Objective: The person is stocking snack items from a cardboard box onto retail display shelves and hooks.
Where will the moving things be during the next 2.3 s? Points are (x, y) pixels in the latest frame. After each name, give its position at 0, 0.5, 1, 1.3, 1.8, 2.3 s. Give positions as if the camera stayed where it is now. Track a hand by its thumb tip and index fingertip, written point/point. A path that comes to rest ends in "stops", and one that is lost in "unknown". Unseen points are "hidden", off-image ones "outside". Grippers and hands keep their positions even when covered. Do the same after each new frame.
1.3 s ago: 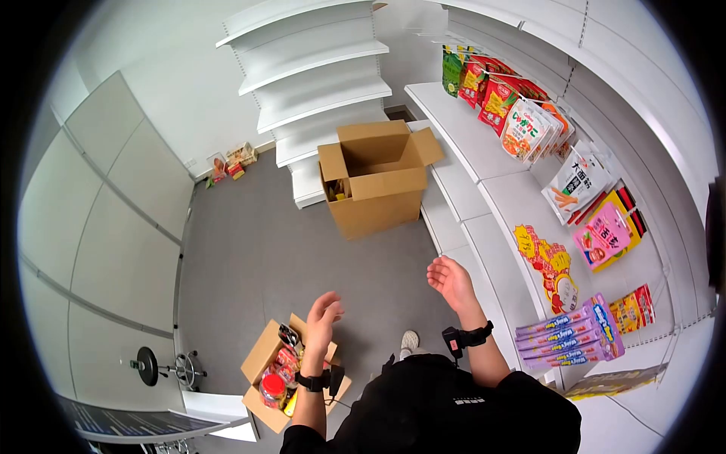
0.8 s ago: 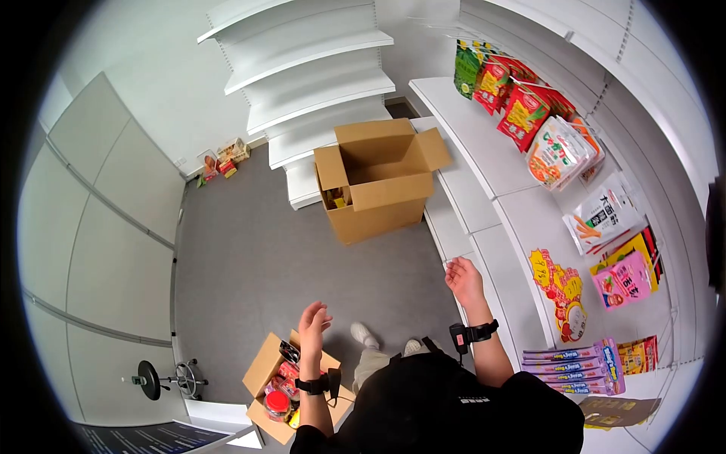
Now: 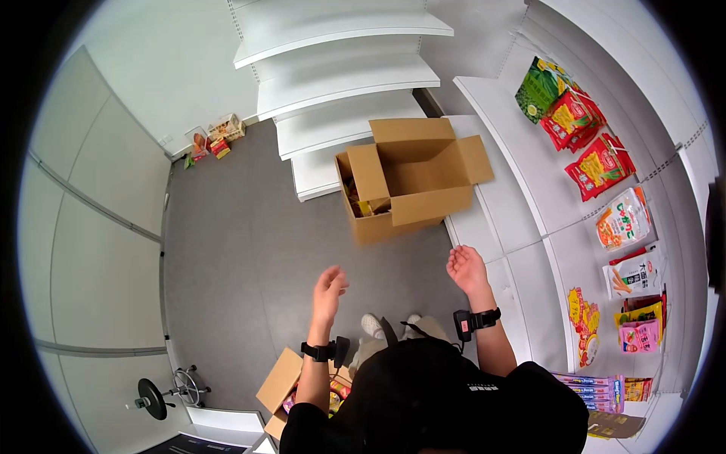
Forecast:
empty open cardboard box: (419, 170) (419, 170) (419, 170) (419, 170) (422, 165) (386, 161)
left hand: (341, 274)/(339, 268) (340, 229)/(336, 226) (352, 192)/(349, 195) (358, 185)/(357, 191) (376, 170)/(372, 178) (339, 163)/(341, 171)
right hand: (464, 246)/(460, 249) (449, 202)/(445, 204) (449, 175)/(445, 175) (464, 185)/(460, 185) (477, 198)/(473, 198) (424, 184)/(423, 208)

